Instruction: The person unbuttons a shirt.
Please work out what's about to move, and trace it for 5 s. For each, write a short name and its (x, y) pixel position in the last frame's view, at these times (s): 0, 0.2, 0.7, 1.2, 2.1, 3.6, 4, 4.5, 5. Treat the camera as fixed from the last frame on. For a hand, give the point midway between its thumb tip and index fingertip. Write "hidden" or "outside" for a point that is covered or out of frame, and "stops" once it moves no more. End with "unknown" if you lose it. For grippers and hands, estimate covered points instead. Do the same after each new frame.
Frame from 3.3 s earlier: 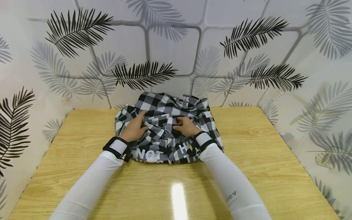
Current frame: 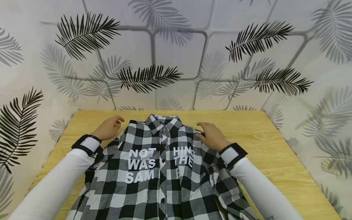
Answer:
left hand: (128, 122) (118, 135) (105, 158) (79, 144) (109, 150) (165, 130) (165, 127) (166, 128) (167, 133)
right hand: (196, 128) (204, 143) (218, 178) (245, 155) (227, 162) (180, 145) (171, 140) (169, 134) (169, 134)

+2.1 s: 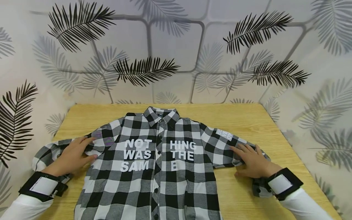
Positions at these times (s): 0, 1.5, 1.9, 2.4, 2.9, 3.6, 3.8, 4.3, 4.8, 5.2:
left hand: (105, 145) (163, 124) (162, 122) (164, 122) (165, 126) (164, 133) (164, 134) (164, 133) (164, 130) (163, 128)
right hand: (227, 155) (179, 138) (169, 134) (167, 128) (167, 127) (166, 130) (165, 132) (165, 134) (166, 130) (164, 131)

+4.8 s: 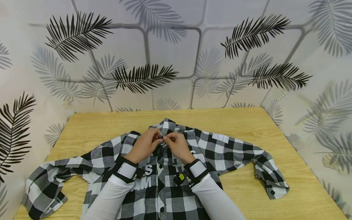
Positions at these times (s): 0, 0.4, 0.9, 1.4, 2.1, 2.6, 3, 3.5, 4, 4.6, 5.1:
left hand: (164, 136) (162, 135) (162, 132) (166, 144) (162, 144) (161, 145) (161, 143) (163, 142) (164, 141) (164, 144) (162, 148)
right hand: (166, 136) (164, 137) (166, 140) (168, 135) (165, 144) (165, 144) (165, 144) (165, 142) (166, 142) (168, 137) (168, 136)

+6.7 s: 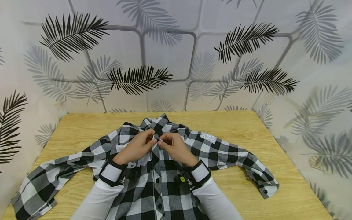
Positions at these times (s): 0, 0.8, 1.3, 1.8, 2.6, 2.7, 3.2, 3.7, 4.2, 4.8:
black and white plaid shirt: (157, 169) (157, 169) (157, 170) (157, 170) (157, 169) (157, 169) (158, 169) (157, 167) (161, 162) (160, 163)
left hand: (159, 138) (160, 139) (160, 141) (160, 141) (156, 140) (156, 139) (159, 148) (157, 146) (157, 134) (162, 136)
right hand: (160, 140) (162, 141) (161, 142) (162, 140) (160, 141) (161, 141) (166, 136) (163, 142) (162, 136) (163, 137)

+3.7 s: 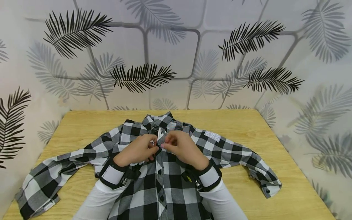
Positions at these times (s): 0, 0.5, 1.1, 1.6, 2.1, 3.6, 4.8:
black and white plaid shirt: (159, 165) (163, 160) (162, 161) (161, 160) (162, 160) (164, 161) (165, 157)
left hand: (160, 144) (160, 132) (164, 134) (162, 135) (163, 135) (166, 137) (164, 134)
right hand: (165, 140) (164, 134) (166, 135) (165, 136) (165, 137) (171, 131) (169, 136)

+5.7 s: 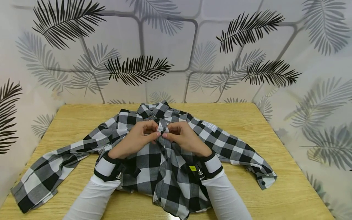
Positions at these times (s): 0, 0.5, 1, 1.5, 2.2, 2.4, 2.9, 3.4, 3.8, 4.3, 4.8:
black and white plaid shirt: (162, 152) (162, 151) (162, 151) (163, 149) (160, 144) stops
left hand: (162, 131) (163, 130) (165, 132) (162, 126) (160, 124) (161, 132) (160, 129) (164, 135) (161, 137) (162, 134) (163, 134)
right hand: (170, 134) (168, 132) (166, 130) (173, 123) (171, 111) (169, 114) (166, 131) (168, 132) (168, 136) (166, 135) (166, 133)

